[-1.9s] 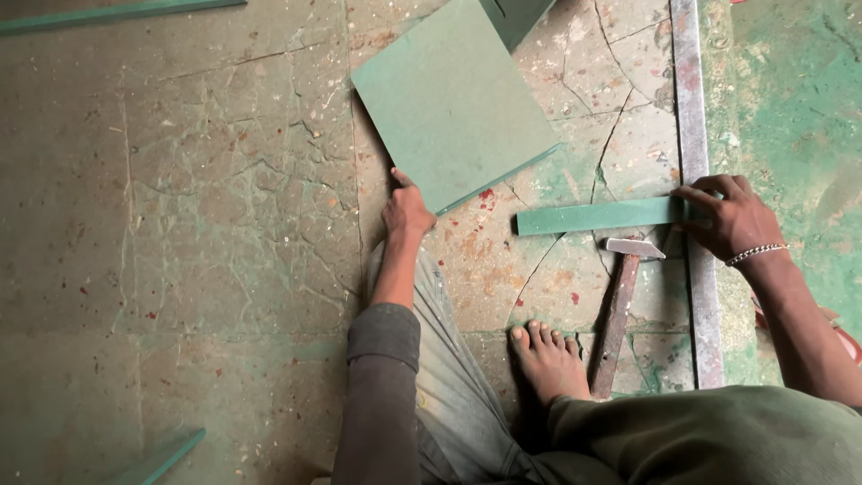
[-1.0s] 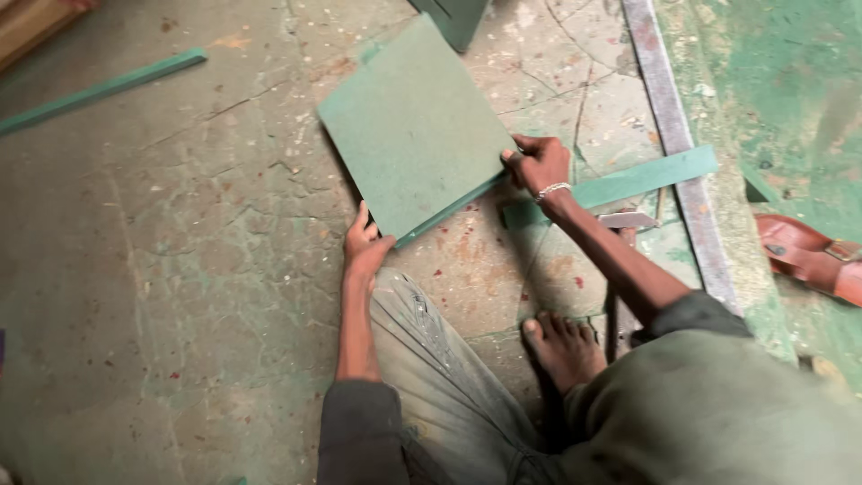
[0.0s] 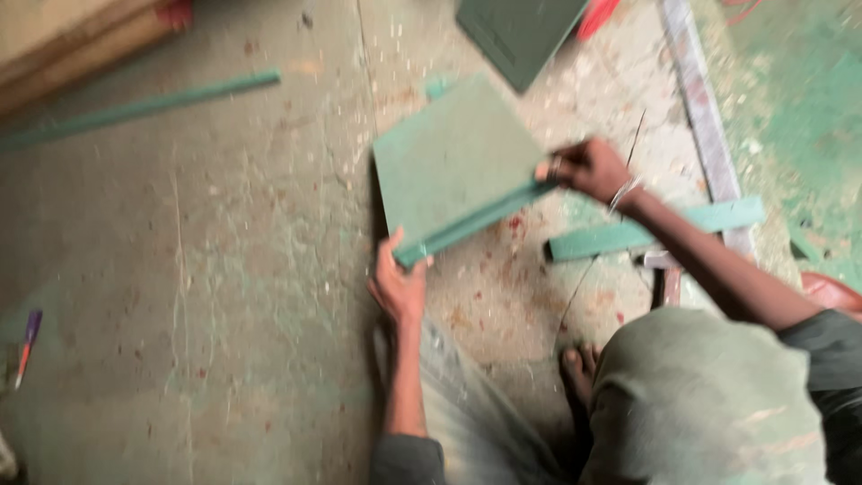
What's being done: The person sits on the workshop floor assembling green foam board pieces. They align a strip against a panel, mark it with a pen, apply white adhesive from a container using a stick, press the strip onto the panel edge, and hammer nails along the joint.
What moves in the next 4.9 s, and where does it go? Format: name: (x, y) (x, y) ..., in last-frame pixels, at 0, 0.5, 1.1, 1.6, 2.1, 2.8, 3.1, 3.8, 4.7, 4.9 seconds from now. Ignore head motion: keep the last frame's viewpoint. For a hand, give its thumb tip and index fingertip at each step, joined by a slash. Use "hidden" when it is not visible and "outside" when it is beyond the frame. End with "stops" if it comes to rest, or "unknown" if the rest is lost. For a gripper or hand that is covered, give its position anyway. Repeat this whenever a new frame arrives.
short green foam board strip: (655, 230) (657, 233) (655, 236) (644, 208) (628, 204) (567, 213) (557, 223) (563, 209) (565, 200) (563, 200)
left hand: (428, 255)/(397, 225) (466, 248)/(406, 228) (451, 212)/(394, 218) (416, 205)/(394, 215) (419, 212)/(398, 223) (428, 216)/(403, 221) (445, 247)/(408, 218) (455, 275)/(431, 221) (457, 272)/(428, 220) (521, 245)/(509, 183)
right hand: (536, 173)/(547, 165) (644, 267)/(633, 216) (678, 244)/(667, 212) (671, 216)/(668, 178) (666, 205)/(653, 173) (581, 224)/(563, 191) (580, 225)/(564, 190) (574, 220)/(563, 186) (563, 220)/(553, 182) (560, 219)/(552, 181)

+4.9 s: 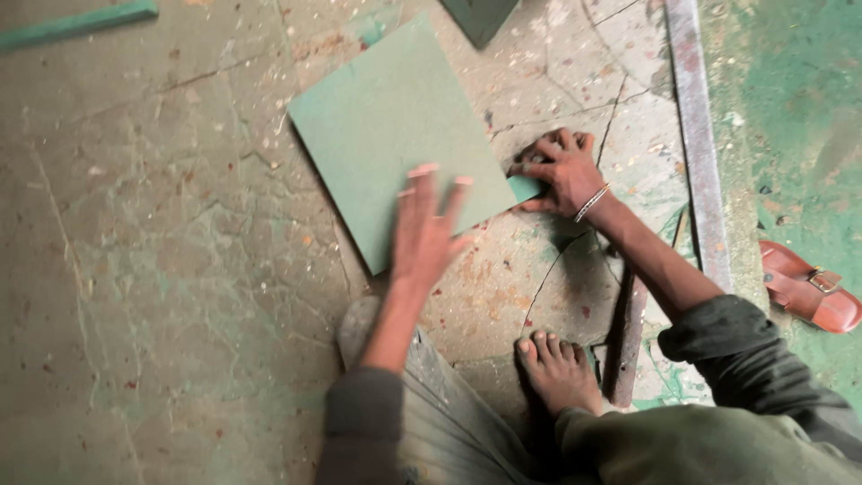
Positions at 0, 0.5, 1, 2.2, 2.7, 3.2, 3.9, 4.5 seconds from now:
short green foam board strip: (520, 187) (511, 195) (506, 189) hidden hidden hidden (541, 193) (544, 165)
blue and white tape measure with strap: hidden hidden outside outside outside outside (578, 97) (578, 97)
left hand: (474, 240)/(460, 175) (492, 219)/(497, 177) (489, 214)/(495, 172) unknown
right hand: (516, 211)/(508, 167) (512, 216)/(502, 169) (508, 207)/(497, 161) outside outside outside (567, 166)/(585, 120) (516, 204)/(507, 171)

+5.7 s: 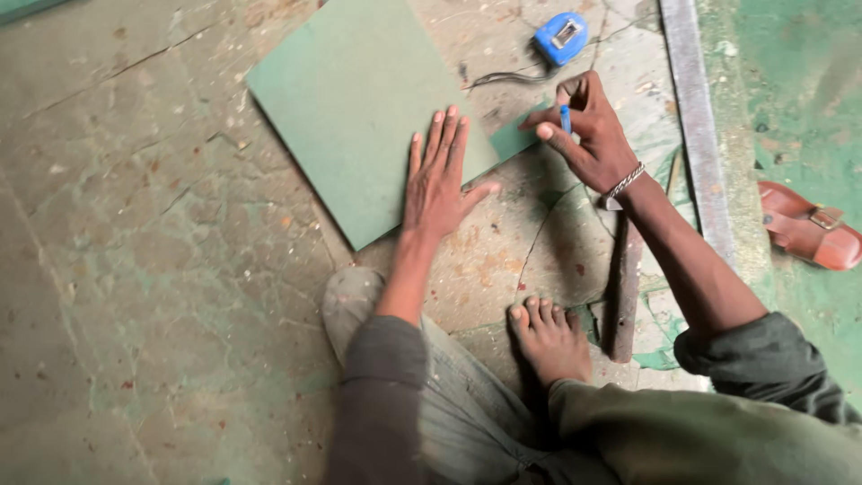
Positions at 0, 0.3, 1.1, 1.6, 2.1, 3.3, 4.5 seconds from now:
short green foam board strip: (512, 137) (513, 129) (525, 121) (525, 121) (525, 121) (525, 121) (505, 215)
blue pen: (566, 119) (576, 140) (516, 161) (527, 164) (515, 159) hidden hidden
left hand: (489, 190)/(458, 122) (491, 179)/(460, 119) (483, 182)/(459, 123) (483, 180)/(458, 123) (481, 179)/(457, 123) (476, 178)/(452, 122) (469, 206)/(450, 140)
right hand: (536, 136)/(531, 127) (533, 127)/(537, 122) (506, 163)/(502, 145) (517, 166)/(510, 146) (518, 172)/(508, 148) (532, 222)/(532, 212) (523, 320)/(516, 295)

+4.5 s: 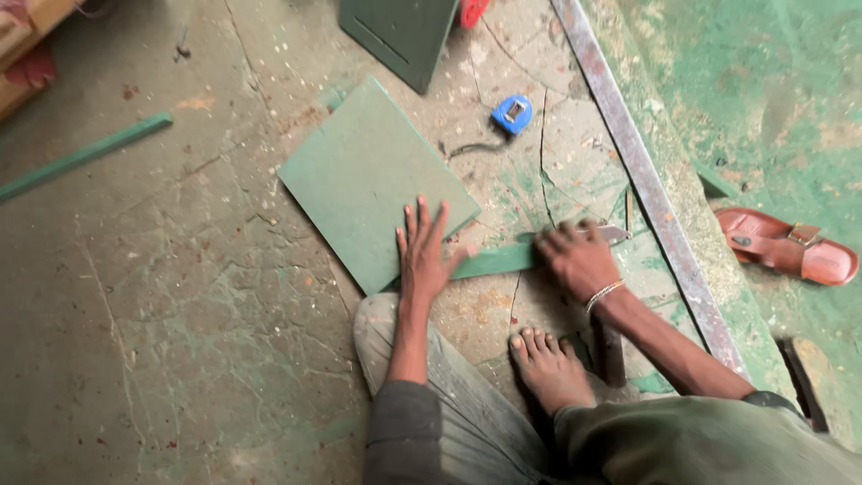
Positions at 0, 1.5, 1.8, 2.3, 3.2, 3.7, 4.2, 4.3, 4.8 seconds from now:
short green foam board strip: (496, 261) (409, 182) (410, 179) (416, 180) (419, 178) (510, 138) (511, 129) (525, 126) (573, 122)
red circular saw with green base plate: (401, 32) (401, 32) (401, 32) outside (662, 161) (680, 165) (601, 182) (614, 180) (590, 216)
left hand: (468, 257)/(444, 204) (428, 202)/(397, 203) (432, 207)/(399, 205) (442, 210)/(407, 211) (440, 204)/(406, 203) (506, 184)/(479, 172) (483, 165)/(469, 136) (494, 158)/(488, 126) (544, 146)/(550, 112)
right hand: (532, 361)/(523, 337) (513, 320)/(507, 297) (547, 56)/(550, 26) outside (674, 208)/(703, 190) (657, 209)/(657, 204) (539, 234)/(534, 229) (552, 231)/(540, 230) (552, 262)/(539, 270)

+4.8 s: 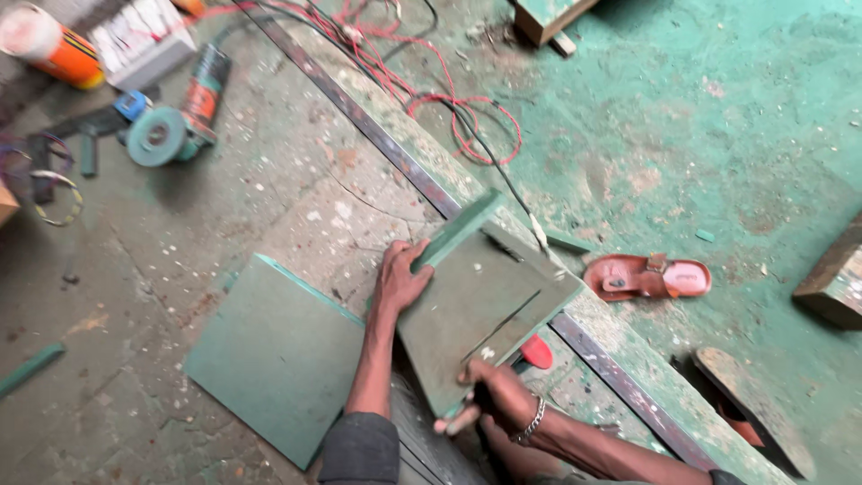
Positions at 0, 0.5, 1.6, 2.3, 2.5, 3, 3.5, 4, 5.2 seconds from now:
short green foam board strip: (442, 245) (441, 257) (443, 263) (444, 263) (445, 263) (452, 266) (455, 269) (460, 270) (453, 296)
left hand: (431, 265)/(426, 237) (440, 271)/(429, 252) (444, 275)/(430, 254) (446, 275)/(433, 255) (447, 275)/(434, 255) (453, 278)/(439, 257) (456, 280)/(442, 260) (462, 283)/(445, 262) (472, 291)/(452, 270)
right hand: (467, 373)/(460, 384) (530, 390)/(544, 356) (505, 359)/(505, 337) (506, 355)/(503, 338) (506, 354)/(503, 333) (506, 355)/(500, 333) (504, 355)/(499, 333) (500, 353)/(495, 332) (496, 351)/(499, 328)

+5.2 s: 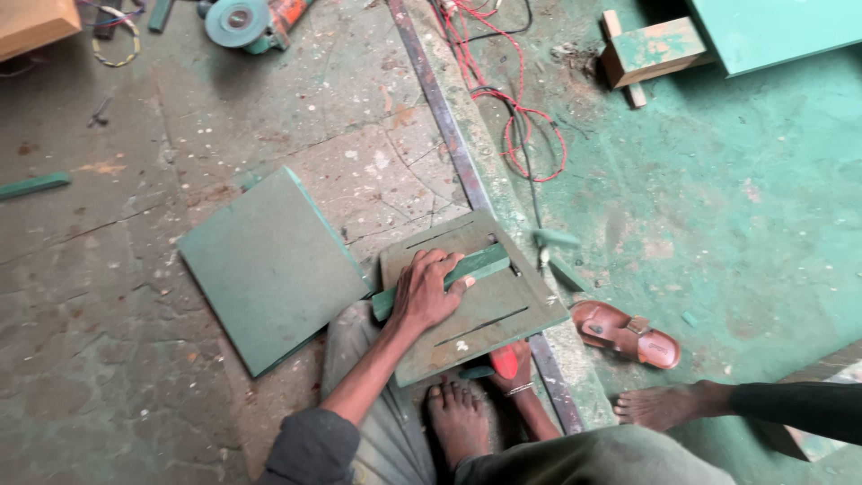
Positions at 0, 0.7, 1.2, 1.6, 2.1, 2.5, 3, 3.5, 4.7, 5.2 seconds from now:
short green foam board strip: (447, 279) (308, 342) (316, 365) (309, 377) (292, 380) hidden hidden hidden outside outside
red circular saw with green base plate: (474, 299) (478, 289) (434, 236) (396, 169) (384, 166) stops
left hand: (466, 281)/(455, 256) (319, 326)/(293, 316) (321, 351)/(298, 343) (314, 363)/(292, 354) (303, 360)/(288, 353) (467, 411)/(459, 390) (443, 429)/(431, 408) (429, 459)/(414, 437) outside outside
right hand: (465, 343)/(476, 324) (503, 353)/(515, 340) (469, 260)/(472, 252) (426, 189)/(442, 175) (527, 481)/(558, 454) outside outside (378, 475)/(380, 439) outside outside/(467, 474)

